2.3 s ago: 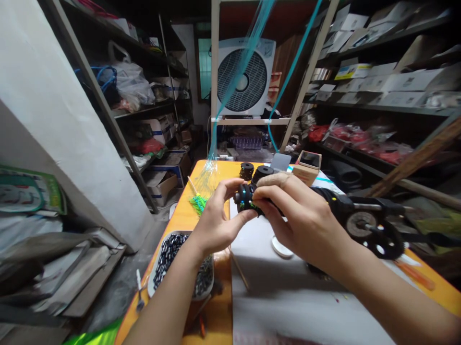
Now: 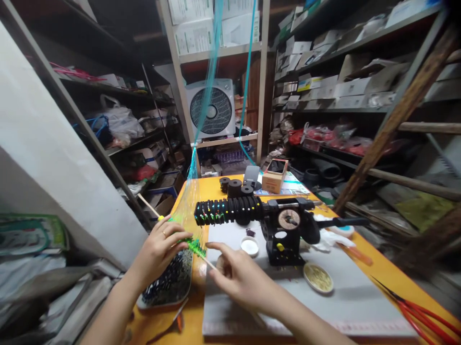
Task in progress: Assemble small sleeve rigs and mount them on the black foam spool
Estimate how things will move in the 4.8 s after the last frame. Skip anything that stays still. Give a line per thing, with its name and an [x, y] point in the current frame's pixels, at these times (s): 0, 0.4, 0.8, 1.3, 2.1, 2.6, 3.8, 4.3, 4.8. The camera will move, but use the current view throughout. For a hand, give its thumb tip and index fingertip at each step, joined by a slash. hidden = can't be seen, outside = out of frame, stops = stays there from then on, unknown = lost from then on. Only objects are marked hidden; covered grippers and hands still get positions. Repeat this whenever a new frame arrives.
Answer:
wooden skewer loaded with green rigs: [184, 240] [177, 247] [170, 238] [179, 239] [179, 241] [179, 243] [181, 248] [181, 247] [180, 243]
left hand: [185, 242]/[192, 237] [200, 277]/[202, 248] [205, 262]/[202, 253] [207, 262]/[205, 255] [201, 260]/[201, 254] [203, 264]/[201, 256] [203, 256]/[201, 255] [200, 255]/[200, 252] [202, 251]/[206, 251]
right hand: [211, 270]/[202, 249] [216, 279]/[205, 256] [220, 271]/[209, 251] [223, 277]/[210, 260] [225, 279]/[213, 269] [229, 285]/[212, 271] [220, 265]/[211, 261] [222, 267]/[205, 254] [218, 258]/[215, 259]

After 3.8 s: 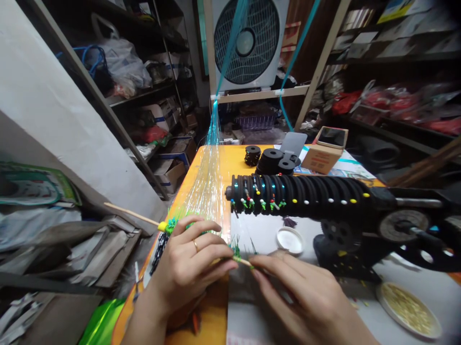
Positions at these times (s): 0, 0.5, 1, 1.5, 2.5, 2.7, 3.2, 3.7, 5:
wooden skewer loaded with green rigs: [202, 243] [202, 242] [199, 234] [178, 201] [201, 208] [198, 205] [205, 206] [214, 226] [208, 233]
bunch of green sleeve rigs: [254, 257] [253, 255] [250, 254] [292, 276] hidden hidden [265, 261] hidden [252, 274]
left hand: [234, 258]/[232, 258] [229, 254]/[231, 253] [233, 250]/[239, 250] [182, 209]/[183, 208] [203, 219]/[208, 216] [202, 218]/[207, 215] [213, 240]/[222, 244] [240, 279]/[251, 286] [233, 313]/[240, 311]
right hand: [262, 275]/[247, 267] [264, 278]/[239, 256] [258, 265]/[251, 263] [304, 291]/[302, 310] [268, 269]/[261, 274] [265, 269]/[259, 274] [275, 273]/[262, 275] [273, 280]/[266, 289] [260, 286]/[256, 296]

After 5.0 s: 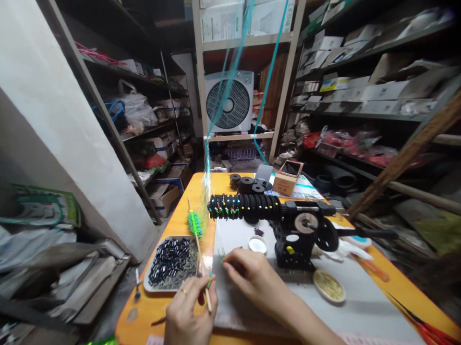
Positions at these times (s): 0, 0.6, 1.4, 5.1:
bunch of green sleeve rigs: [223, 258] [222, 258] hidden [258, 285]
left hand: [211, 285]/[215, 280] [215, 284]/[219, 277] [210, 275]/[219, 284] [274, 287]/[292, 300]

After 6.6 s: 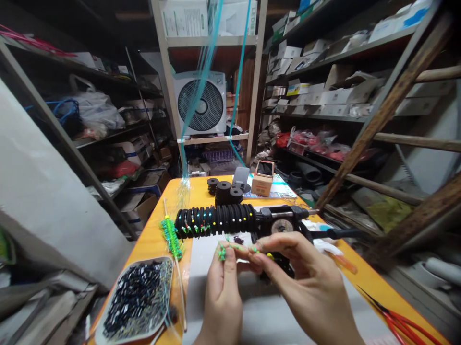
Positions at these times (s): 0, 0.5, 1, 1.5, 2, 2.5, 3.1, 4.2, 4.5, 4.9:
bunch of green sleeve rigs: [223, 254] [215, 259] [216, 257] [223, 263] [220, 254] [205, 253] [206, 254] [206, 254] [218, 263] [209, 263]
green sleeve rig: [254, 250] [252, 214] [251, 221] stops
green sleeve rig: hidden hidden hidden hidden [228, 249] [245, 218] [242, 228] [245, 223] stops
left hand: [236, 246]/[246, 249] [221, 253]/[241, 269] [224, 252]/[238, 261] [229, 259]/[231, 253] [231, 249]/[239, 264] [215, 247]/[227, 258] [214, 248]/[228, 263] [214, 248]/[231, 267] [225, 258]/[236, 256] [220, 253]/[235, 246]
right hand: [260, 254]/[263, 250] [258, 221]/[263, 226] [257, 258]/[253, 254] [240, 257]/[236, 258] [241, 256]/[234, 256] [250, 225]/[252, 232] [247, 231]/[248, 220] [249, 225]/[246, 223] [241, 260]/[229, 254] [245, 240]/[240, 241]

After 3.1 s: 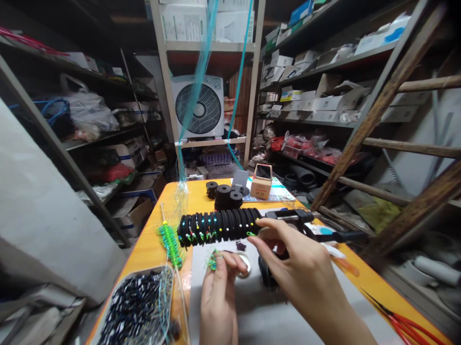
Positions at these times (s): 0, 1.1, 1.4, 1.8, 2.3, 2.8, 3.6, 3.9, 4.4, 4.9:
bunch of green sleeve rigs: [212, 263] [213, 263] [225, 272] [217, 273] [210, 268] [210, 269] [234, 284] [220, 282] [204, 274] [229, 275]
green sleeve rig: hidden hidden hidden [251, 242] [248, 228] stops
left hand: [220, 256]/[236, 272] [221, 256]/[239, 276] [234, 266]/[243, 263] [229, 261]/[243, 253] [219, 258]/[235, 256] [218, 260]/[235, 257] [249, 279]/[260, 264] [233, 266]/[248, 255] [214, 259]/[232, 259] [237, 272]/[245, 264]
right hand: [256, 237]/[256, 225] [257, 230]/[254, 228] [252, 269]/[240, 263] [255, 247]/[249, 248] [248, 233]/[249, 231] [246, 229]/[247, 232] [242, 273]/[232, 284] [249, 238]/[244, 237] [248, 242]/[249, 246] [245, 276]/[230, 264]

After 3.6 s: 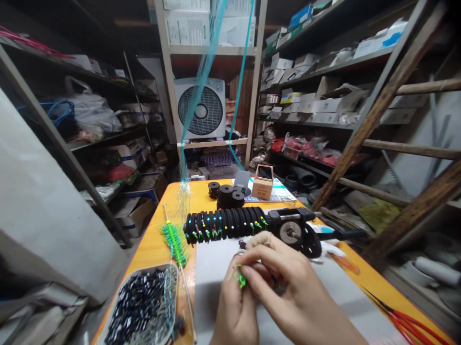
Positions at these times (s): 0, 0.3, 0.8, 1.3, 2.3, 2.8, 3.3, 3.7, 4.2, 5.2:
bunch of green sleeve rigs: [241, 278] [228, 276] [212, 269] [236, 271] [213, 267] [210, 266] [219, 263] [234, 279] [196, 273] hidden
left hand: [255, 272]/[265, 259] [239, 261]/[253, 251] [221, 255]/[238, 255] [243, 267]/[250, 260] [220, 256]/[239, 253] [217, 254]/[234, 255] [226, 254]/[240, 261] [242, 273]/[252, 259] [198, 260]/[222, 248] [226, 263]/[240, 271]
right hand: [249, 267]/[240, 277] [255, 235]/[250, 233] [253, 238]/[254, 242] [251, 270]/[237, 259] [249, 238]/[256, 241] [242, 240]/[249, 247] [252, 260]/[243, 246] [241, 261]/[235, 270] [236, 235]/[237, 237] [231, 274]/[218, 263]

